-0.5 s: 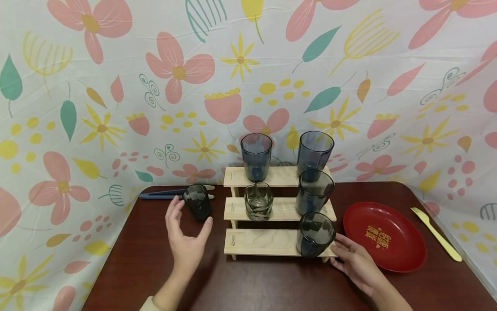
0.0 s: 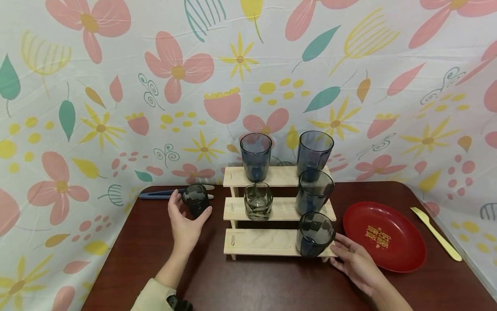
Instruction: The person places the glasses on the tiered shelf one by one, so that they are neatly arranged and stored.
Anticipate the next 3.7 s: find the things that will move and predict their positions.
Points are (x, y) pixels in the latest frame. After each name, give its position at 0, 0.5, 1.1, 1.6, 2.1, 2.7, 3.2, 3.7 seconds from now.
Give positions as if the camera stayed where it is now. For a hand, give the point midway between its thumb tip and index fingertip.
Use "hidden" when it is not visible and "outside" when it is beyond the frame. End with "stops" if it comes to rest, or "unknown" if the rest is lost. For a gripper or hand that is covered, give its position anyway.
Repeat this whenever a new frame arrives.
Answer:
small dark gray glass: (196, 201) (196, 200) (196, 200) (194, 203) (203, 212) (240, 227) (256, 231) (257, 231)
left hand: (201, 198) (204, 197) (205, 198) (204, 201) (214, 211) (250, 226) (267, 230) (268, 228)

